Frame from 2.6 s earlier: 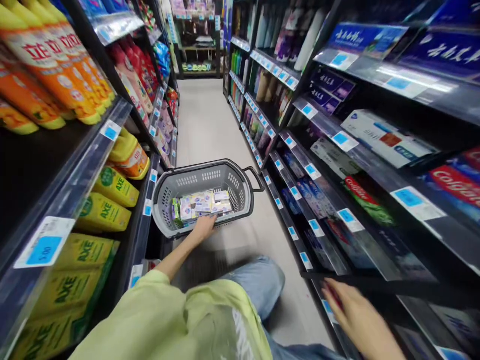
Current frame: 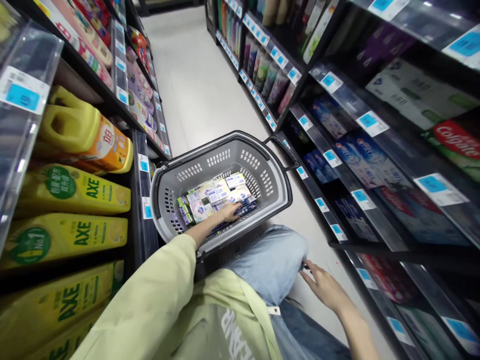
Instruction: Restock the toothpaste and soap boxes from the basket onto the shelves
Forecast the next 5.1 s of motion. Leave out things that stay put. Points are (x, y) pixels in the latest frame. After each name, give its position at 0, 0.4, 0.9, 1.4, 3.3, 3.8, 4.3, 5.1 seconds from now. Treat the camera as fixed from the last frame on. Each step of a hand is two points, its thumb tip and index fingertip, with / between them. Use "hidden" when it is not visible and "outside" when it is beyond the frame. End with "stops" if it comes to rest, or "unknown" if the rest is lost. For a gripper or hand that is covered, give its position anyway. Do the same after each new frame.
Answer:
purple and pink toothpaste box: (245, 207) (242, 205) (235, 211) (237, 210) hidden outside outside outside
dark blue toothpaste box: hidden hidden (218, 222) (219, 224) hidden hidden (334, 225) (337, 244)
left hand: (239, 217)/(242, 207) (235, 213)/(242, 204) (219, 219)/(222, 216) (223, 227)/(230, 212) unknown

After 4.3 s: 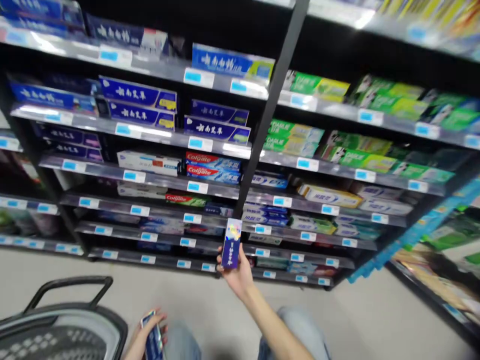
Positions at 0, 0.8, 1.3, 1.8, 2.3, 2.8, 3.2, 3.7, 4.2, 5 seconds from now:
purple and pink toothpaste box: (232, 244) (225, 251) (189, 302) (173, 315) (189, 291) (191, 293) (191, 294) (191, 293) (191, 290) (197, 295)
dark blue toothpaste box: (153, 337) (162, 359) outside (152, 359) (162, 358) (164, 355) (164, 356) (163, 354) (164, 355) (167, 355)
left hand: (164, 314)/(158, 311) (176, 314)/(168, 308) (173, 328)/(173, 308) (169, 329)/(167, 303) (181, 335)/(182, 301) (183, 334)/(184, 304) (183, 334)/(185, 304) (183, 334)/(184, 304) (184, 335)/(184, 305) (187, 343)/(189, 309)
right hand: (239, 242)/(226, 246) (227, 254)/(221, 251) (182, 319)/(188, 290) (178, 327)/(176, 312) (191, 297)/(191, 296) (196, 292)/(189, 296) (197, 291)/(190, 294) (198, 290)/(189, 293) (197, 290)/(192, 290) (202, 284)/(190, 301)

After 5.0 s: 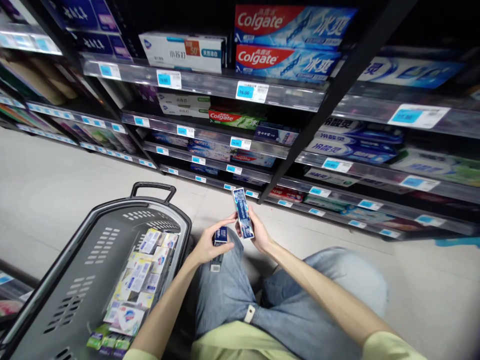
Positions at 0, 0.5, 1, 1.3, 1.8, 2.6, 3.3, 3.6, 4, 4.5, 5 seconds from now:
purple and pink toothpaste box: (243, 213) (244, 216) (244, 217) (244, 218) (233, 205) stops
right hand: (249, 205)/(235, 216) (237, 216)/(239, 211) unknown

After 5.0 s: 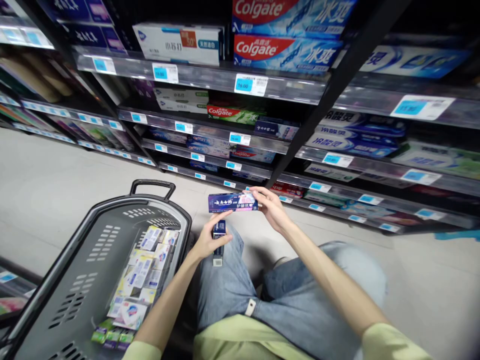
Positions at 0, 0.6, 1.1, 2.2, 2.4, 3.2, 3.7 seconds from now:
right hand: (253, 192)/(249, 190) (253, 193)/(249, 190) (253, 193)/(250, 190) (246, 215)/(246, 204) (245, 224)/(240, 207) (244, 226)/(241, 202) (244, 226)/(241, 203)

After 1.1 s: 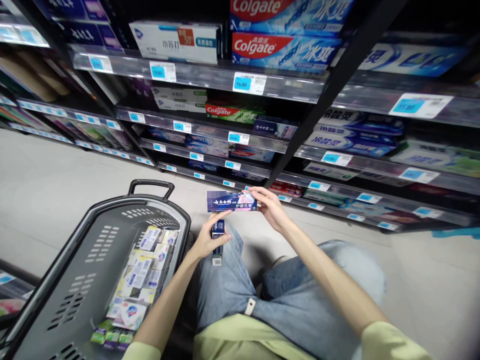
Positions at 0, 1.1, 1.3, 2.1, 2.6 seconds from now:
right hand: (252, 192)/(249, 190) (245, 214)/(245, 204) (244, 223)/(239, 206) (243, 226)/(240, 202) (243, 226)/(239, 202)

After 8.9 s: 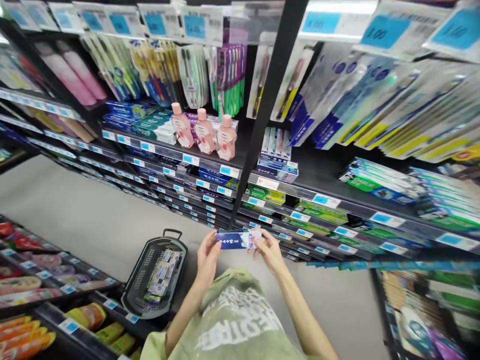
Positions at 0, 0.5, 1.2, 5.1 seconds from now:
dark blue toothpaste box: (239, 240) (226, 244) (230, 258) (119, 332)
left hand: (219, 240)/(215, 230) (207, 244)/(207, 236) (210, 262)/(213, 256) (168, 285)/(171, 280)
right hand: (252, 239)/(250, 230) (239, 252)/(239, 241) (242, 259)/(241, 250) unknown

